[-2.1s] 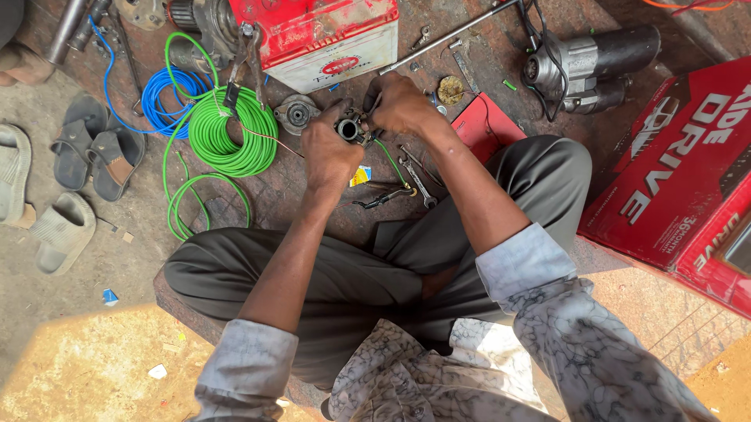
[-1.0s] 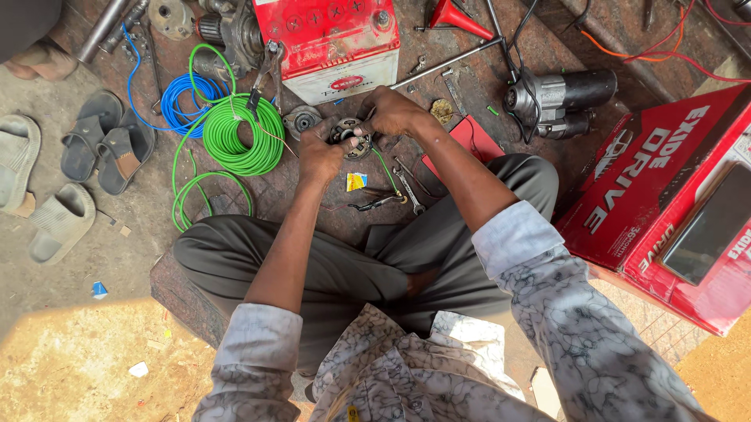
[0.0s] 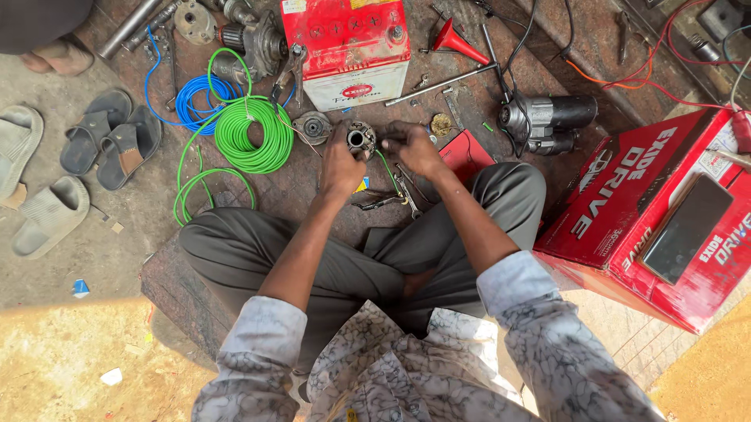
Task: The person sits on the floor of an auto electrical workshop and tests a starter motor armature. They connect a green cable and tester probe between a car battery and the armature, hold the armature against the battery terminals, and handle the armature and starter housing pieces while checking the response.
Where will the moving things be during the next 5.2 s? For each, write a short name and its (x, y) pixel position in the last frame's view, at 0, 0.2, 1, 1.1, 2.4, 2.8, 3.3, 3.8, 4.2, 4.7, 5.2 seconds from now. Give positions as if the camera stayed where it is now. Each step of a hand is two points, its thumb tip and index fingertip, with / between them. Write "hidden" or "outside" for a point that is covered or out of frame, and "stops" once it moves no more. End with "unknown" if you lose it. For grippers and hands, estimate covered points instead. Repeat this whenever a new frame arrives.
hollow black metal cylinder: hidden hidden hidden hidden hidden hidden outside outside outside (422, 142) (397, 139)
jumper wire clamp: (381, 200) (381, 200) (381, 200) (381, 200) (381, 200) (381, 200) (381, 200) (381, 200) (357, 184) (337, 171) (331, 180)
left hand: (367, 153)/(347, 117) (374, 161)/(346, 118) (365, 153)/(341, 125) (369, 154)/(341, 126) (373, 156)/(355, 145) (371, 150)/(343, 125) (240, 102)/(206, 82) (284, 148)/(266, 130) (388, 197)/(388, 179) (365, 204)/(369, 201) (351, 130)/(325, 121)
right hand: (381, 141)/(378, 130) (381, 156)/(376, 138) (372, 150)/(377, 146) (372, 151)/(377, 148) (373, 150)/(375, 146) (390, 130)/(392, 124) (396, 10)/outside (392, 15)/outside (474, 27)/outside (411, 154)/(445, 107) (392, 168)/(406, 99)

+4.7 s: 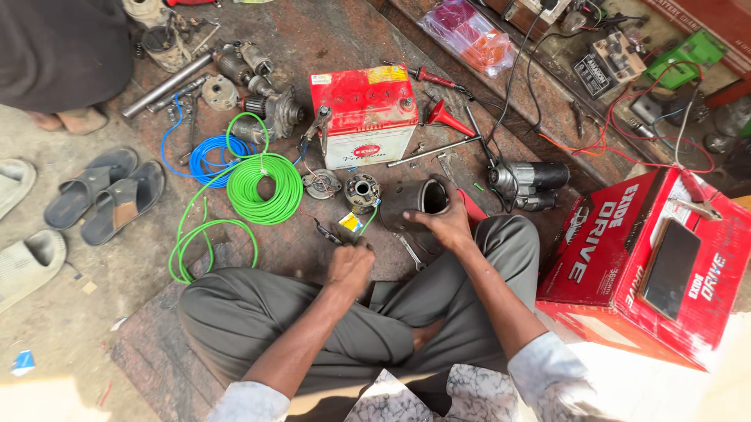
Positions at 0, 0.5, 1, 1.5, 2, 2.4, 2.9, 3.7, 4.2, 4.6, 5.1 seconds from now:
hollow black metal cylinder: (418, 204) (395, 201) stops
armature with drive housing and solenoid: (271, 115) (271, 115) (271, 115) (271, 115) (271, 115) (271, 115) (272, 115) (321, 140) (411, 199) (412, 192) (412, 192)
jumper wire clamp: (317, 127) (317, 127) (324, 124) (259, 193) (194, 263) stops
jumper wire clamp: (332, 233) (331, 240) (329, 251) stops
left hand: (358, 267)/(362, 264) (355, 191)/(332, 182) (351, 137)/(319, 137) (229, 223)/(188, 228) (300, 152)/(294, 153) (257, 133)/(234, 155) (260, 123)/(256, 144) (326, 178)/(288, 160) (414, 230)/(386, 209) (348, 210)/(334, 175) (356, 214)/(349, 169)
right hand: (407, 215)/(435, 176) (389, 229)/(402, 167) (370, 215)/(381, 184) (415, 249)/(418, 227) (424, 246)/(426, 225) (420, 257)/(422, 236) (399, 216)/(441, 176) (407, 210)/(428, 158) (405, 258)/(432, 196) (417, 228)/(410, 173) (387, 236)/(416, 204)

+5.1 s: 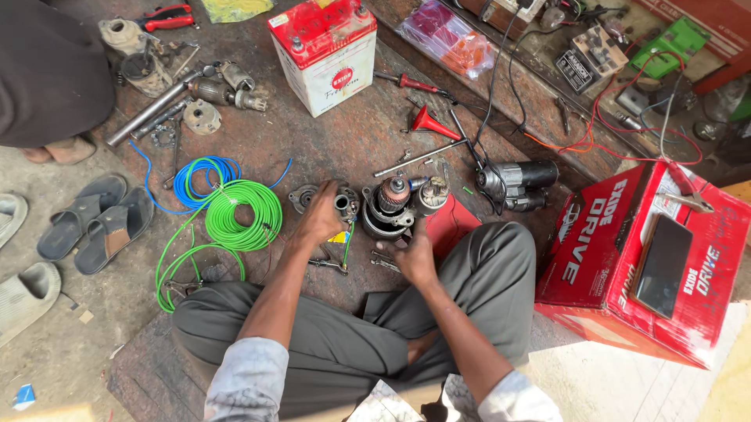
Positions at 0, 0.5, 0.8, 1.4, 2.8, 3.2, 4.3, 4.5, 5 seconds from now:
starter field housing with brush plate and green lead: (344, 205) (302, 194) (301, 199) (235, 176) (298, 190) (313, 165) (326, 173) (328, 178) (325, 183)
armature with drive housing and solenoid: (400, 200) (366, 175) (370, 177) (370, 177) (368, 172) (377, 181) stops
left hand: (348, 224)/(338, 180) (315, 223)/(275, 162) (318, 223)/(267, 168) (262, 181)/(195, 169) (318, 209)/(286, 178) (337, 193)/(291, 143) (356, 208)/(329, 153) (357, 212)/(330, 158) (356, 215)/(325, 163)
right hand: (379, 245)/(407, 211) (371, 217)/(383, 195) (341, 314)/(332, 253) (308, 222)/(312, 231) (369, 179)/(385, 131) (370, 199)/(383, 151) (368, 203)/(377, 158) stops

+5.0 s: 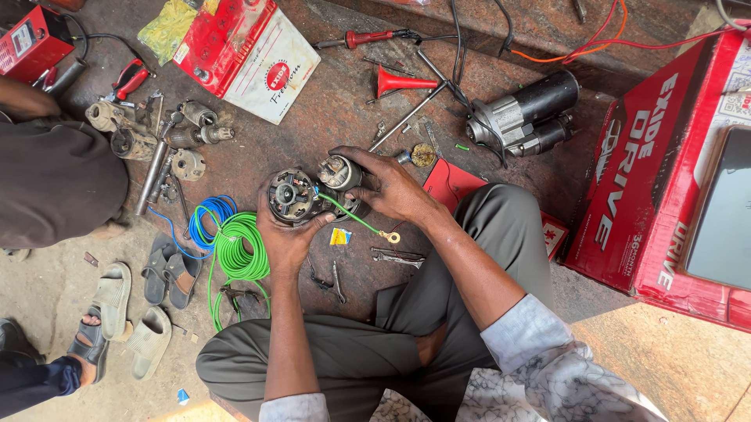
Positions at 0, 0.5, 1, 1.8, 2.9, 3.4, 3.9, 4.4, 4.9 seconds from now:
starter field housing with brush plate and green lead: (293, 197) (296, 192) (300, 190) (327, 186) (350, 247) (342, 255) (346, 254) (348, 252) (338, 257)
armature with drive housing and solenoid: (338, 181) (339, 177) (343, 177) (371, 163) (392, 224) stops
left hand: (337, 217)/(287, 176) (337, 213)/(297, 171) (337, 210)/(300, 171) (360, 210)/(318, 174) (377, 270)/(348, 224) (341, 275)/(334, 242) (344, 273)/(337, 242) (347, 272)/(338, 241) (354, 281)/(326, 232)
right hand: (348, 200)/(336, 151) (351, 197)/(337, 149) (353, 197)/(338, 151) (354, 183)/(348, 158) (392, 253)/(375, 219) stops

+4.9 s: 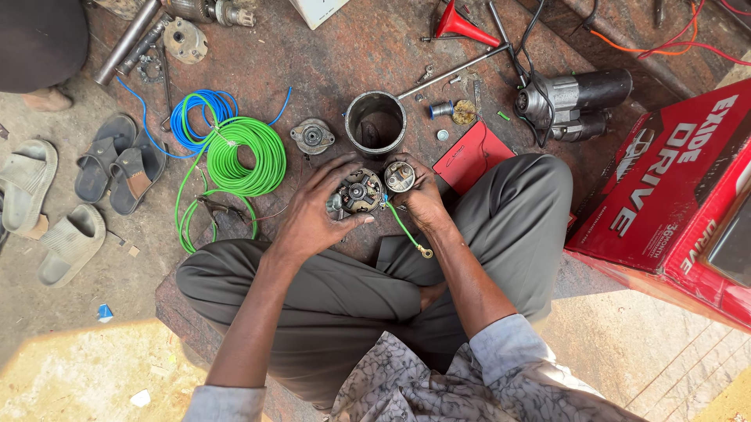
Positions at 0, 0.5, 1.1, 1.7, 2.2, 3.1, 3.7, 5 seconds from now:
starter field housing with brush plate and green lead: (359, 192) (359, 190) (343, 185) (339, 183) (350, 182) (388, 179) (395, 190) (380, 189)
armature with drive housing and solenoid: (399, 178) (399, 177) (385, 173) (380, 172) (391, 169) (420, 169) hidden (415, 171)
grey metal end cap: (312, 136) (312, 136) (312, 136) (312, 136) (312, 136) (317, 133) (366, 150) (381, 179)
left hand: (367, 222)/(355, 162) (376, 229)/(350, 162) (367, 212)/(347, 171) (366, 207)/(346, 170) (373, 207)/(351, 169) (396, 203)/(375, 158) (403, 204)/(383, 165) (395, 198)/(374, 164)
right hand: (391, 204)/(386, 166) (394, 204)/(387, 166) (390, 200)/(377, 156) (381, 200)/(371, 155) (392, 195)/(383, 154) (332, 143)/(303, 109) (383, 184)/(360, 114) (424, 200)/(408, 150)

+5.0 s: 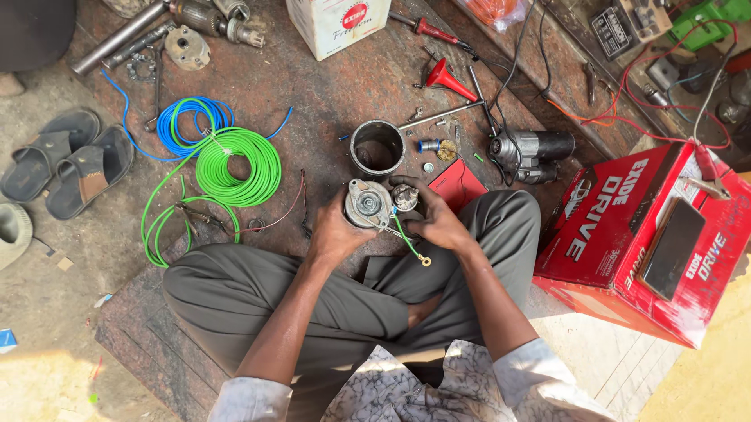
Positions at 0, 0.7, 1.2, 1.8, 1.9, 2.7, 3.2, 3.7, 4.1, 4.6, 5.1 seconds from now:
starter field housing with brush plate and green lead: (366, 213) (355, 222) (362, 226) (364, 216) (364, 215) (368, 211) (359, 215) (380, 180) (373, 142) (365, 144) (364, 131)
armature with drive housing and solenoid: (404, 198) (401, 202) (401, 202) (401, 202) (401, 202) (401, 202) (402, 200) (432, 166) (415, 120) (408, 115) (416, 121)
grey metal end cap: (368, 204) (358, 214) (365, 219) (367, 207) (366, 206) (370, 203) (363, 207) (388, 171) (375, 123) (365, 130) (366, 117)
left hand: (380, 223)/(362, 190) (372, 235)/(357, 201) (375, 236)/(358, 201) (377, 232)/(359, 191) (378, 227)/(359, 189) (379, 224)/(362, 190) (377, 231)/(357, 192) (388, 221)/(370, 127) (356, 158)/(388, 98) (350, 166)/(363, 103) (366, 159)/(360, 73)
right hand: (406, 228)/(394, 181) (439, 155)/(438, 147) (405, 141)/(418, 132) (376, 205)/(375, 191) (373, 201)/(371, 187) (456, 163)/(444, 161) (384, 221)/(381, 190) (402, 186)/(405, 158) (389, 147)/(389, 121) (377, 139)/(377, 114) (379, 149)/(385, 115)

